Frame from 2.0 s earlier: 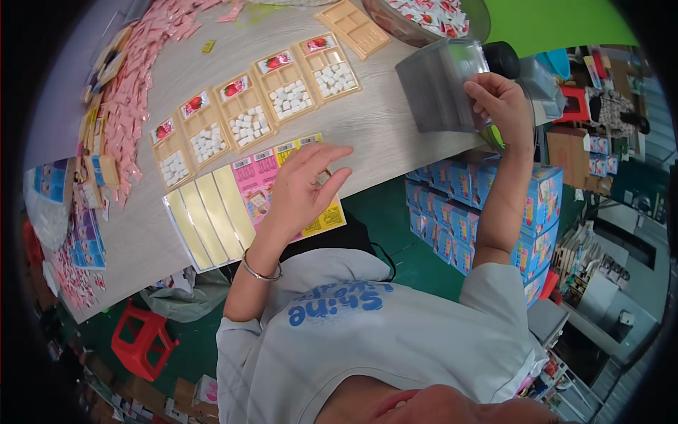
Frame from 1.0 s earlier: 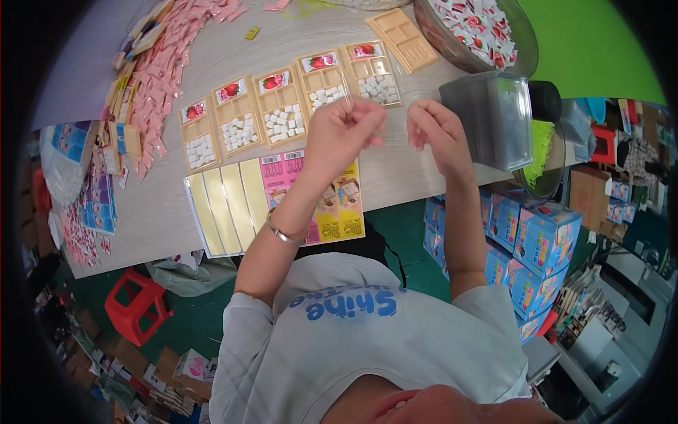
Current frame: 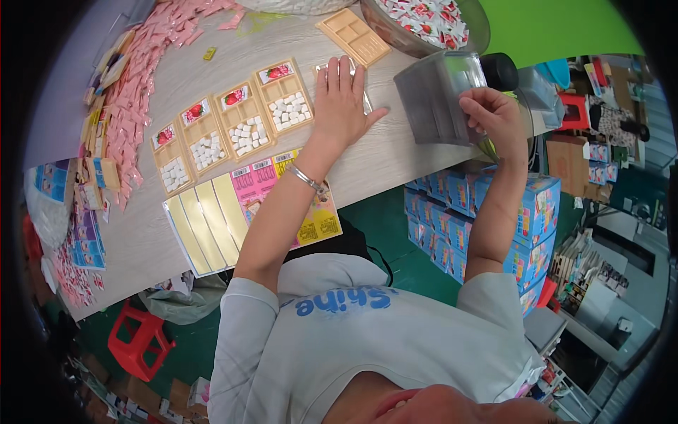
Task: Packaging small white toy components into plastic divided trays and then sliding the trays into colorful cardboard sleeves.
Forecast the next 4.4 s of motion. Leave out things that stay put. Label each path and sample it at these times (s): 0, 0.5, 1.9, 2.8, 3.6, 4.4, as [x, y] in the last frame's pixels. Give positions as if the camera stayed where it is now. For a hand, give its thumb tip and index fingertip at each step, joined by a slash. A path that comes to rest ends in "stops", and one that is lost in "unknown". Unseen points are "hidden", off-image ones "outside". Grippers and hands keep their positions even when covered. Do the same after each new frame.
clear plastic tray lid: [470, 93] [472, 98] [281, 101] [293, 93] stops
clear plastic tray lid: hidden hidden [462, 92] [364, 164] [252, 116] [251, 115]
left hand: [384, 109]/[358, 66] [384, 146]/[363, 101] [330, 110]/[299, 77] [311, 184]/[298, 145] [289, 122]/[262, 93] [286, 173]/[269, 137]
right hand: [460, 100]/[460, 98] [460, 96]/[458, 99] [457, 97]/[460, 88] [395, 152]/[386, 155] [406, 95]/[410, 79] [458, 93]/[459, 95]

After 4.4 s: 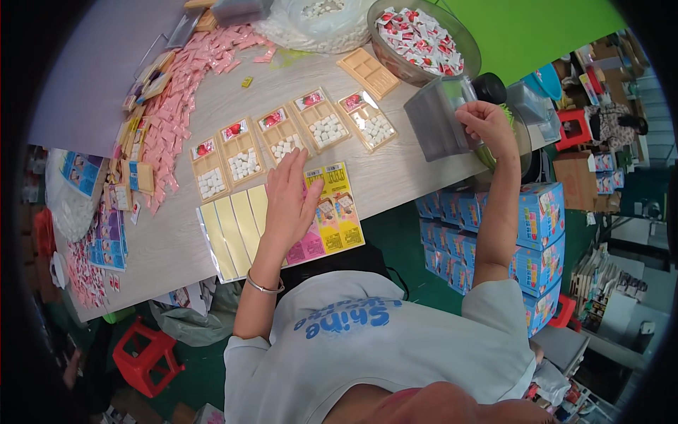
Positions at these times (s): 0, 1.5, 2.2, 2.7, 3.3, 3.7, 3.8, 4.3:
clear plastic tray lid: [467, 111] [240, 153] [248, 148] stops
clear plastic tray lid: hidden hidden [470, 113] [481, 111] [212, 170] [214, 171] [216, 168] [219, 168]
left hand: [317, 181]/[302, 151] [263, 150]/[241, 125] [292, 156]/[270, 127] [337, 176]/[329, 149] [203, 167]/[186, 164] [228, 164]/[204, 146] [230, 161]/[200, 147] [237, 156]/[209, 144]
right hand: [457, 111]/[458, 113] [280, 146]/[285, 125] [462, 113]/[460, 113] [495, 109]/[492, 107] [224, 171]/[230, 156] [316, 178]/[311, 162] [320, 181]/[314, 166] [316, 189]/[312, 170]

